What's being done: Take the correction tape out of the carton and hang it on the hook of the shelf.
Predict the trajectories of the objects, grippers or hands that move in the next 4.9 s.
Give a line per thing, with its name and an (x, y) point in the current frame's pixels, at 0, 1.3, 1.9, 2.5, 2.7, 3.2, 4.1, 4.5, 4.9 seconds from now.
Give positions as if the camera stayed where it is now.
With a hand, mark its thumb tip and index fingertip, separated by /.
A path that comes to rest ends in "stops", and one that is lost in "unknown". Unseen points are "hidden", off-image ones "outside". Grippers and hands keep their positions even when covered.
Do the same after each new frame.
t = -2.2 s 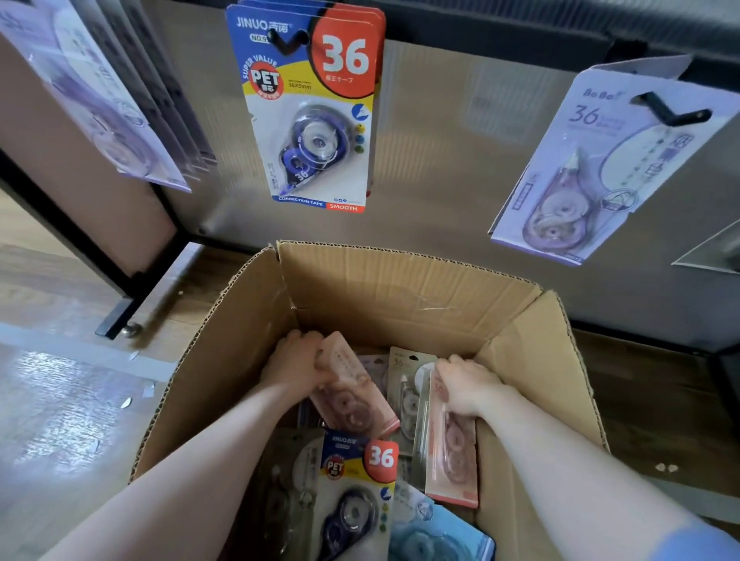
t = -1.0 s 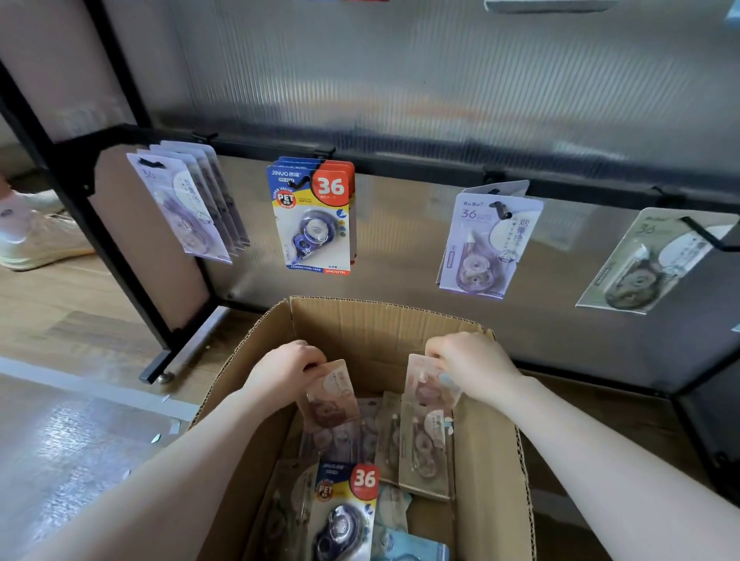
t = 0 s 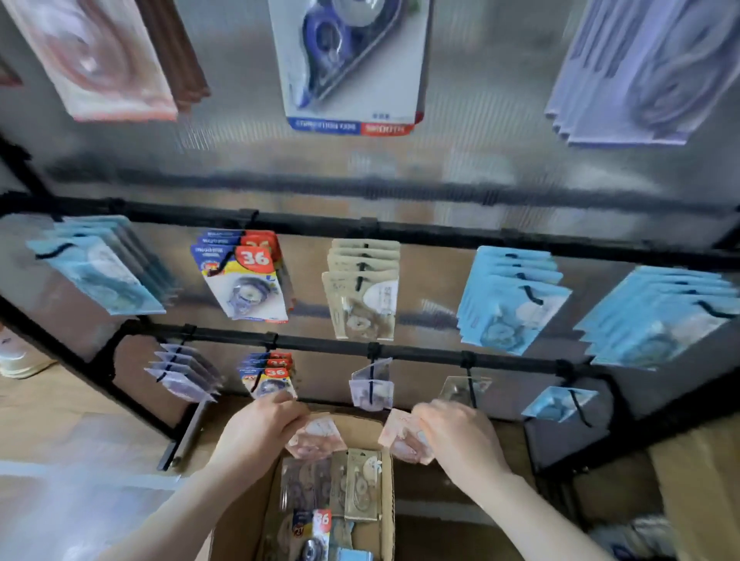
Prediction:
pink correction tape pack: (314, 438) (697, 176) outside outside outside outside outside outside outside
pink correction tape pack: (407, 437) outside outside outside outside outside hidden hidden hidden
left hand: (303, 421)/(302, 422) outside outside outside outside outside outside outside outside
right hand: (425, 479)/(425, 451) outside outside outside outside outside outside outside outside

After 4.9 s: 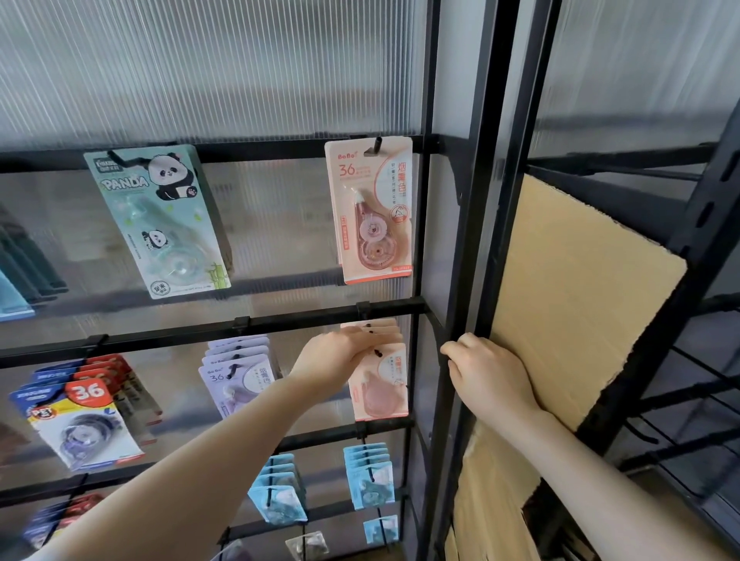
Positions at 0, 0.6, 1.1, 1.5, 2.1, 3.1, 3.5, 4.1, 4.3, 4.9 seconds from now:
left hand: (377, 344)/(399, 330) (346, 372)/(353, 343) (246, 410)/(246, 370) (87, 495)/(90, 451) outside outside outside outside outside outside
right hand: (453, 364)/(447, 362) (449, 369)/(444, 361) (355, 396)/(355, 373) (234, 460)/(241, 429) outside/(172, 517) outside outside outside outside outside

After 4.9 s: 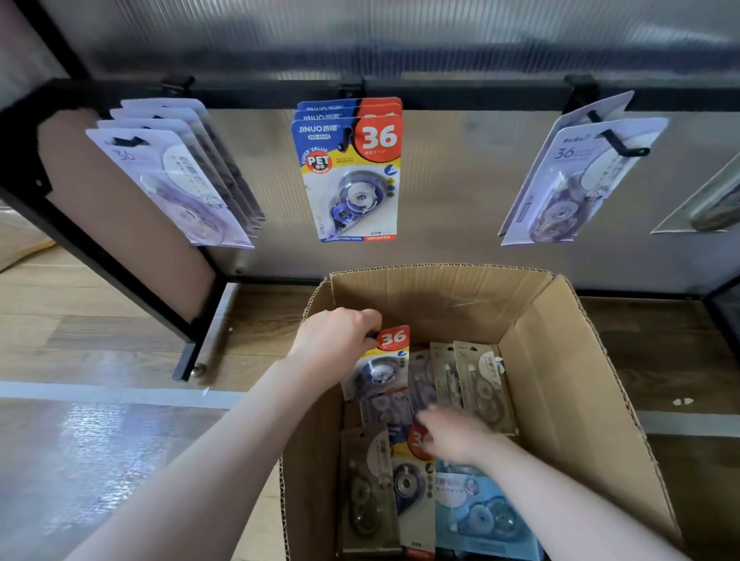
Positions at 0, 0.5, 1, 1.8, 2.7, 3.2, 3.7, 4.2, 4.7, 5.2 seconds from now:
blue and red JINUO correction tape pack: (377, 363) (365, 366) (362, 365) (365, 259) (352, 205) (360, 192) (370, 202) (368, 192) (363, 189) (353, 188)
blue and red JINUO correction tape pack: (410, 486) (409, 486) (399, 482) (458, 353) (456, 340) (463, 340) (474, 339) (469, 345) (464, 326) (477, 267)
left hand: (379, 329)/(374, 322) (375, 328)/(370, 319) (368, 322)/(361, 318) (353, 215)/(354, 211) (330, 140)/(338, 128) (334, 153)/(339, 139) (328, 144)/(340, 135) (335, 150)/(339, 130) (317, 148)/(319, 116) (282, 70)/(271, 34)
right hand: (422, 439)/(419, 428) (418, 438)/(410, 421) (394, 432)/(390, 426) (459, 316)/(463, 324) (460, 300)/(465, 310) (470, 295)/(471, 305) (484, 294)/(490, 300) (477, 300)/(485, 305) (479, 282)/(484, 285) (524, 148)/(515, 137)

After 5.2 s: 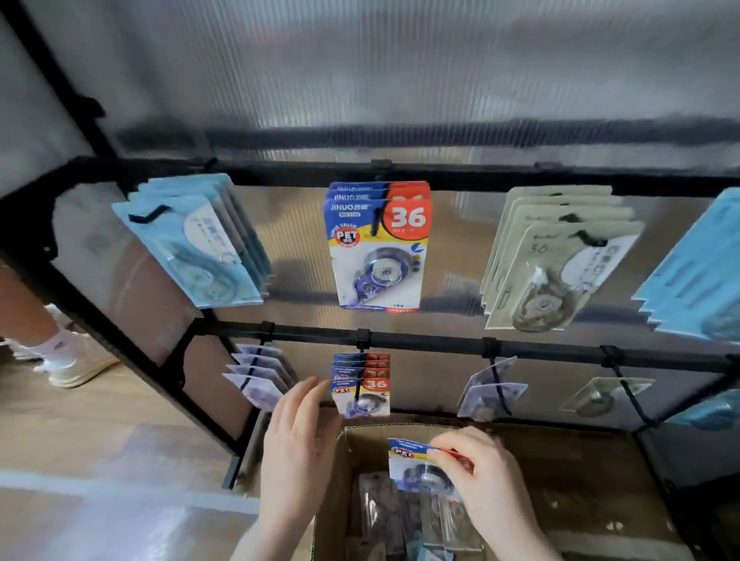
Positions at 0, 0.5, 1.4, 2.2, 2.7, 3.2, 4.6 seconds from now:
blue and red JINUO correction tape pack: (424, 468) (428, 418) (381, 322) (376, 297) stops
left hand: (334, 419)/(328, 386) (309, 370)/(306, 327) (281, 359)/(273, 306) (292, 359)/(291, 322) (350, 445)/(341, 406) (391, 541)/(380, 497) (412, 545)/(415, 538)
right hand: (428, 452)/(423, 451) (436, 374)/(431, 372) (376, 242)/(377, 235) (430, 227)/(436, 215) (511, 410)/(509, 386) (500, 518)/(502, 490) outside

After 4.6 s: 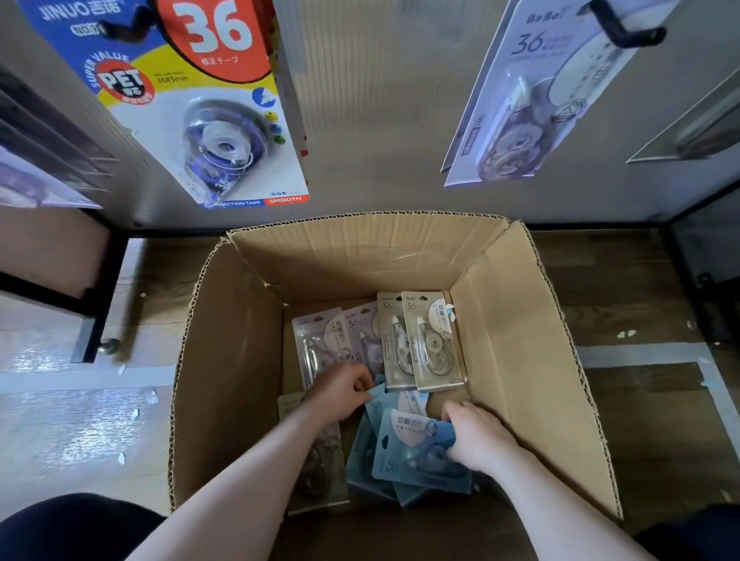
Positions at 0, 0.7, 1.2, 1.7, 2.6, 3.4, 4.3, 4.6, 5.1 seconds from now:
light blue correction tape pack: (423, 451) (418, 479) (403, 468) (417, 462) (437, 403) outside outside outside outside
light blue correction tape pack: (395, 437) (357, 439) (343, 418) (342, 423) (330, 365) (528, 297) outside outside outside
left hand: (372, 393)/(377, 383) (353, 390)/(343, 390) (338, 364)/(336, 363) (332, 372)/(332, 368) (349, 325)/(348, 318) (556, 204)/(538, 199) outside outside outside
right hand: (447, 445)/(444, 420) (439, 447)/(418, 436) (391, 460)/(378, 447) (402, 459)/(368, 432) (406, 362)/(404, 368) outside outside outside outside

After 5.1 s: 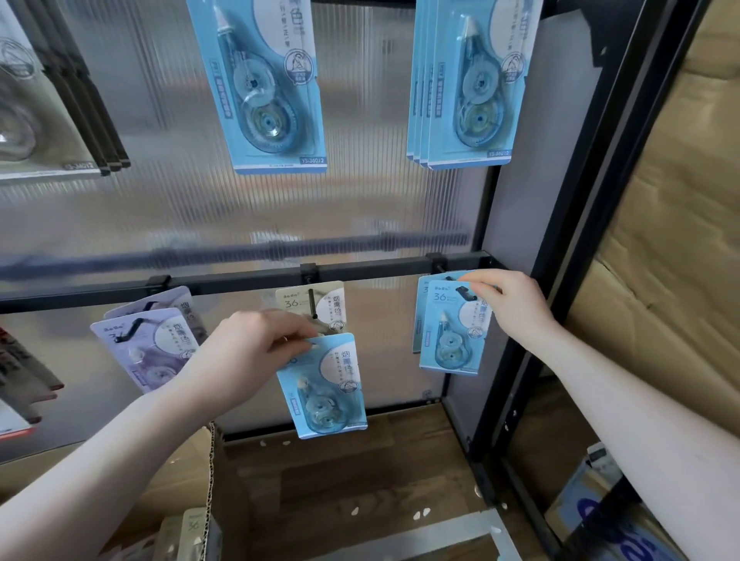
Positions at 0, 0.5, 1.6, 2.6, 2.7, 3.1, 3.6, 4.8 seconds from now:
light blue correction tape pack: (324, 386) (314, 382) (464, 341) (453, 326) (453, 326) (453, 326) (453, 326) hidden
left hand: (307, 342)/(319, 338) (296, 334)/(310, 331) (453, 291)/(463, 285) (448, 282)/(451, 268) (433, 295)/(436, 271) (331, 372)/(329, 353) (55, 500)/(62, 456) outside
right hand: (475, 281)/(459, 279) (485, 278)/(471, 270) (551, 345)/(551, 320) (542, 349)/(541, 322) (534, 351)/(533, 324) (435, 362)/(437, 335) (266, 404)/(269, 377) (200, 517)/(198, 498)

